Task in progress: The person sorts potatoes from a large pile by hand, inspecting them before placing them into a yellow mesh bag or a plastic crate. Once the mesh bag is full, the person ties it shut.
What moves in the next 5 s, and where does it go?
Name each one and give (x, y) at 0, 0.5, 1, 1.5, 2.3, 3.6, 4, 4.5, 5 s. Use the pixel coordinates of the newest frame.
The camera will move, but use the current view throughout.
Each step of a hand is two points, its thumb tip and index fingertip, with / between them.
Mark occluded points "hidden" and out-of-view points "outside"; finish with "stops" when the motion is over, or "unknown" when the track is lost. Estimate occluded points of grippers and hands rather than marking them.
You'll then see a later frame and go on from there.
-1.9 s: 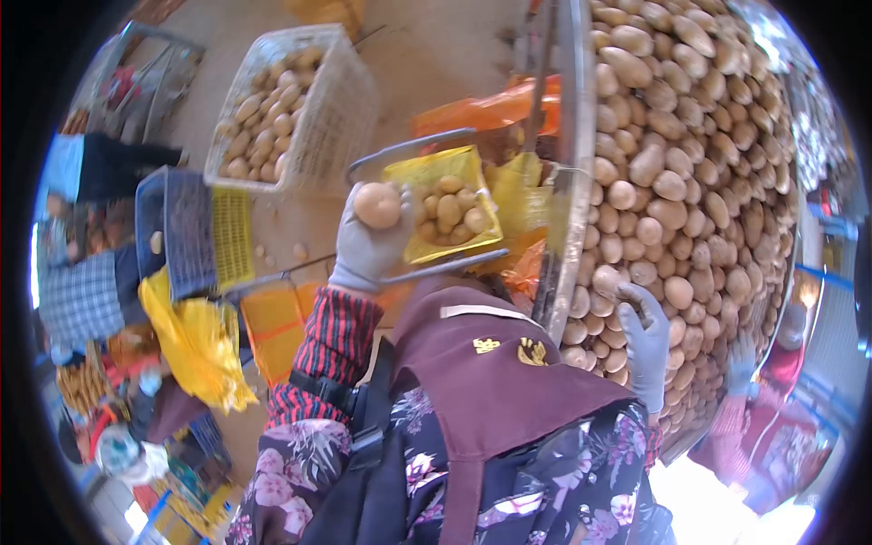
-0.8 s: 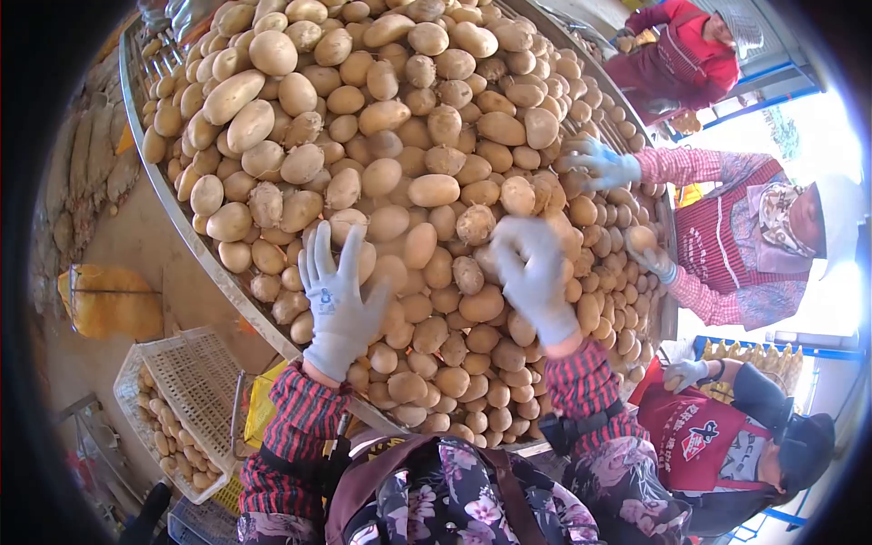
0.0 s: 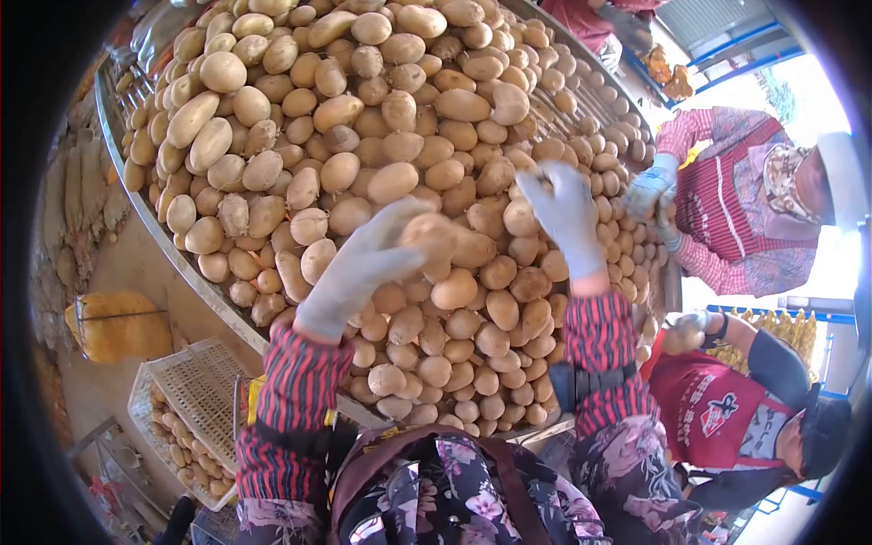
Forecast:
round rough potato: (429, 238) (413, 338) (386, 371) (362, 383) (363, 485) hidden hidden hidden hidden
rough brown potato: (522, 215) (457, 249) (395, 323) (350, 340) (332, 464) hidden hidden hidden hidden
rough brown potato: hidden (528, 284) (524, 294) (399, 353) (381, 476) hidden hidden hidden hidden
left hand: (431, 254)/(436, 216) (402, 291)/(438, 272) (347, 308)/(418, 302) (310, 332)/(366, 318) (301, 473)/(337, 442) outside/(353, 534) (492, 423)/(487, 395) (490, 323)/(488, 287) (493, 247)/(462, 222)
right hand: (517, 186)/(525, 176) (487, 229)/(486, 199) (518, 297)/(533, 280) (429, 289)/(418, 252) (479, 247)/(480, 202) (443, 490)/(420, 484) (552, 384)/(552, 359) (526, 333)/(526, 310) (595, 232)/(609, 210)

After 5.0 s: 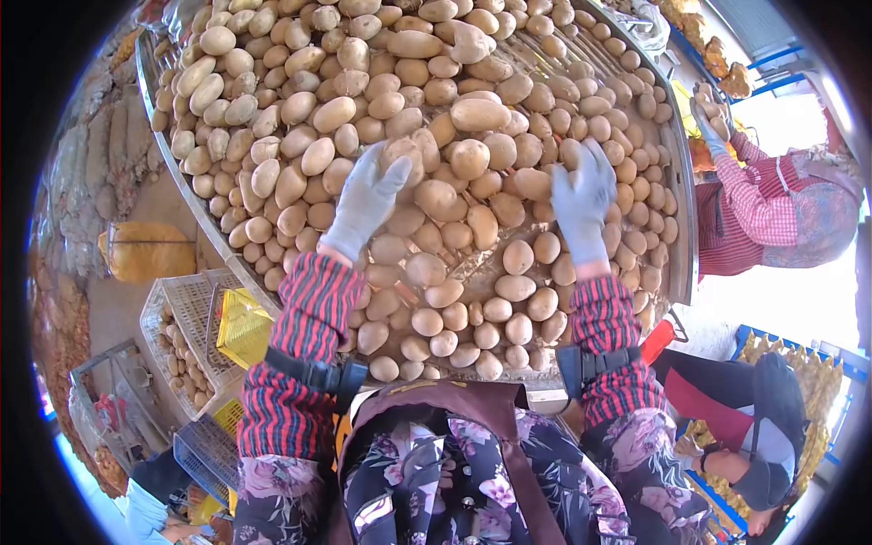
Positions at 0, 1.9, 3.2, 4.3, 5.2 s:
large oblong potato: (480, 114) (459, 354) (402, 379) (422, 392) (409, 419)
large tan potato: hidden hidden hidden (446, 365) (416, 381)
left hand: (411, 167)/(392, 146) (461, 347)/(481, 326) (386, 347)/(422, 345) (436, 395)/(441, 350) (388, 401)/(423, 361)
right hand: (555, 168)/(573, 144) (480, 319)/(473, 301) (483, 319)/(469, 284) (445, 330)/(437, 327) (420, 362)/(425, 337)

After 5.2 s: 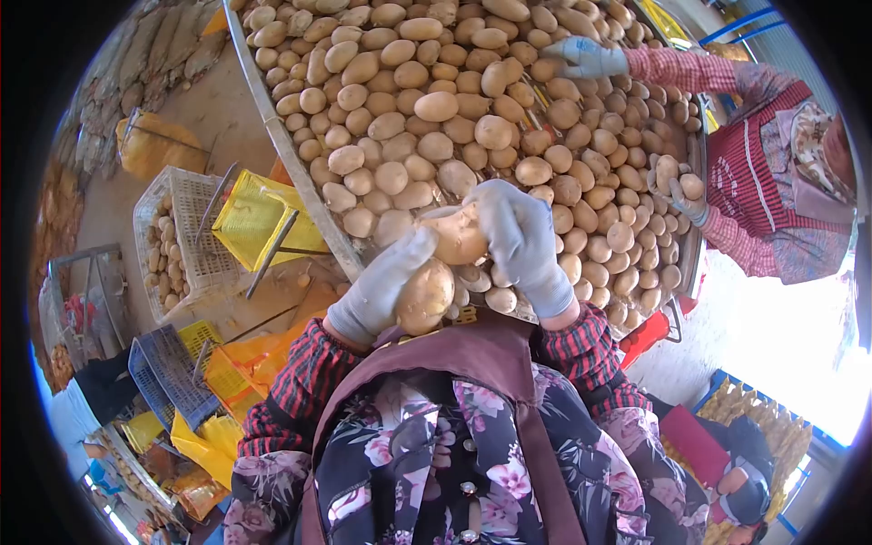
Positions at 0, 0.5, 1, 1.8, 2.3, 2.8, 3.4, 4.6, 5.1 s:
large oblong potato: (424, 297) (374, 307) (290, 293) hidden hidden hidden hidden hidden hidden
large tan potato: (456, 234) (402, 239) (293, 238) hidden hidden hidden hidden hidden hidden
left hand: (433, 228)/(467, 220) (372, 238)/(401, 219) (267, 239)/(304, 226) (203, 120)/(209, 111) (261, 209)/(262, 205) (297, 236)/(301, 239) (259, 214)/(269, 214) (294, 240)/(280, 243) (312, 247)/(313, 254)
right hand: (469, 211)/(474, 199) (411, 212)/(408, 208) (333, 204)/(321, 199) (427, 124)/(426, 91) (379, 130)/(385, 97) (419, 123)/(425, 108) (420, 124)/(422, 107) (425, 125)/(431, 107) (418, 120)/(419, 105)

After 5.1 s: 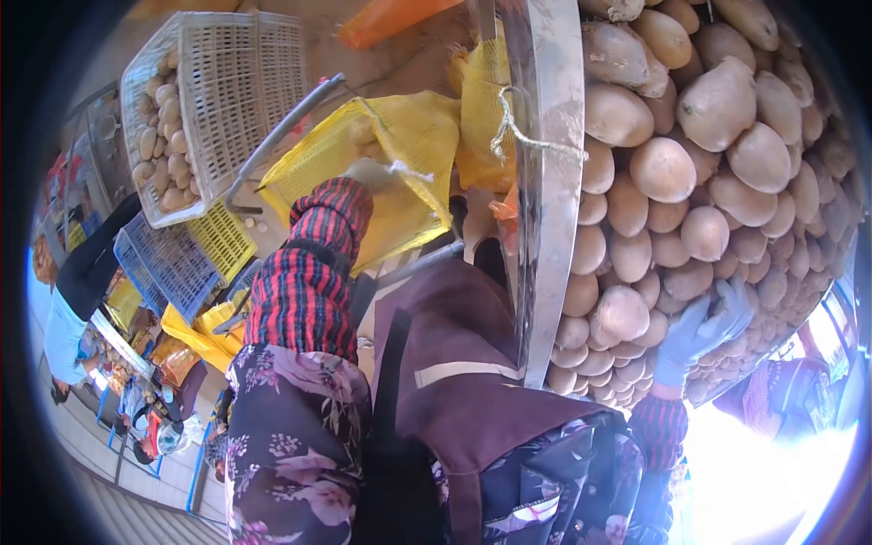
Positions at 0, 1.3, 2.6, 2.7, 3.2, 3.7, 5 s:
smooth tan potato: hidden (467, 532) (292, 382) hidden hidden hidden hidden
left hand: (399, 172)/(395, 174) (473, 542)/(478, 527) (282, 392)/(282, 376) (285, 384)/(288, 384) (633, 376)/(654, 324) (751, 244)/(794, 216) (784, 330)/(782, 345)
right hand: (705, 287)/(721, 280) outside/(466, 513) (562, 347)/(577, 327) (560, 358)/(568, 334) (667, 354)/(701, 343) (810, 193)/(826, 184) (821, 373)/(833, 322)

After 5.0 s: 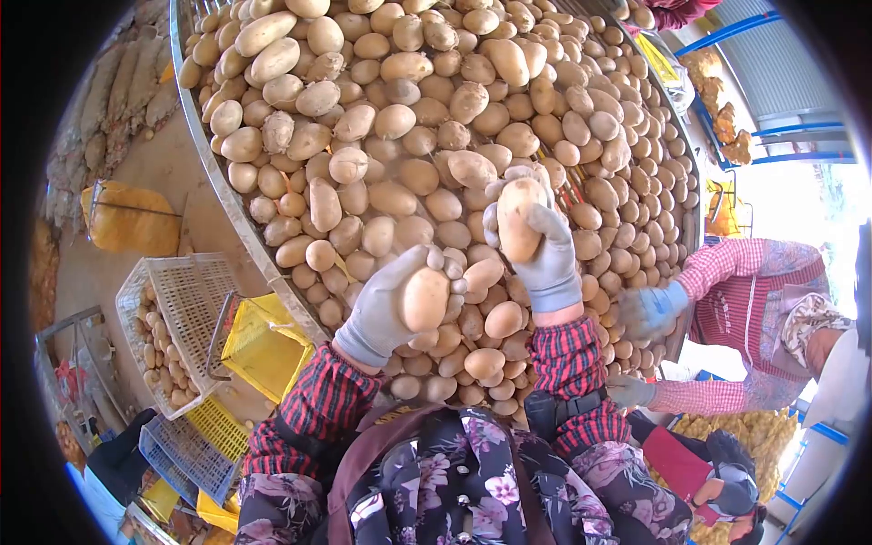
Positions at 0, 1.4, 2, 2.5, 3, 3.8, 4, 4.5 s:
smooth oval potato: (424, 298) (347, 479) (361, 509) (366, 509) (322, 456) hidden hidden hidden
long pale potato: (520, 218) (380, 438) (398, 484) (404, 484) (326, 419) hidden hidden hidden
oval brown potato: hidden (422, 405) (432, 440) (439, 463) (461, 397) (398, 440) (394, 454) (307, 412)
left hand: (410, 245)/(433, 251) (360, 477)/(400, 396) (378, 512)/(429, 459) (388, 513)/(434, 455) (314, 434)/(335, 402) (415, 469)/(400, 420) (418, 459)/(397, 422) (277, 395)/(298, 387)
right hand: (535, 208)/(512, 172) (400, 418)/(389, 382) (429, 454)/(421, 439) (424, 476)/(419, 455) (453, 384)/(437, 362) (415, 442)/(410, 418) (405, 468)/(407, 450) (457, 356)/(460, 339)

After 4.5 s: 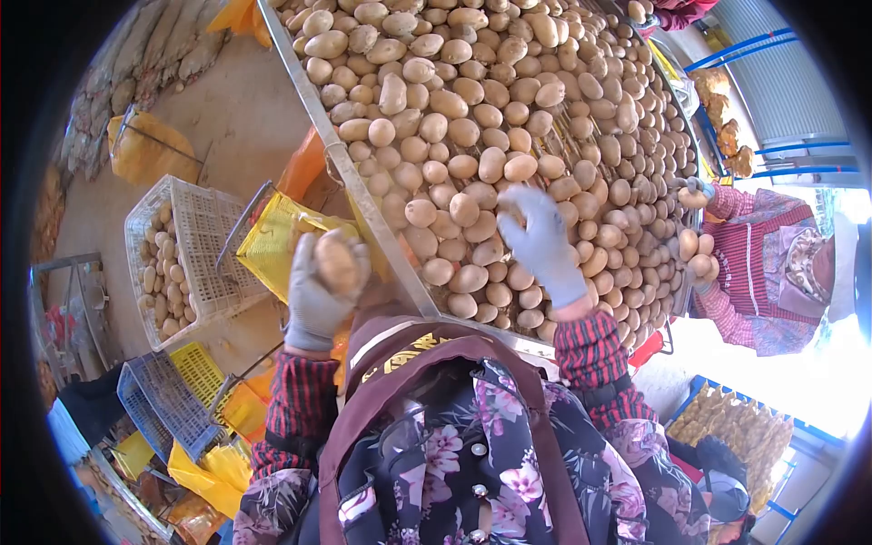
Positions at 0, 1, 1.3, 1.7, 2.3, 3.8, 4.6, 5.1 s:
oval brown potato: (337, 263) (441, 230) (364, 262) hidden hidden hidden hidden hidden
pale oval potato: hidden (525, 180) (394, 221) hidden hidden hidden hidden hidden
smooth round potato: hidden hidden hidden hidden hidden (483, 168) (500, 194) (438, 235)
large round potato: hidden hidden hidden hidden hidden (565, 153) (526, 157) (462, 193)
left hand: (310, 237)/(336, 231) (449, 186)/(475, 183) (363, 216)/(400, 212) (280, 233)/(281, 237) (530, 95)/(535, 72) (496, 188)/(497, 149) (514, 153)/(525, 147) (444, 186)/(474, 191)
right hand: (501, 217)/(504, 201) (517, 172)/(508, 153) (472, 227)/(466, 198) (510, 184)/(517, 167) (532, 111)/(546, 89) (588, 131)/(560, 129) (552, 171)/(546, 150) (535, 161)/(530, 152)

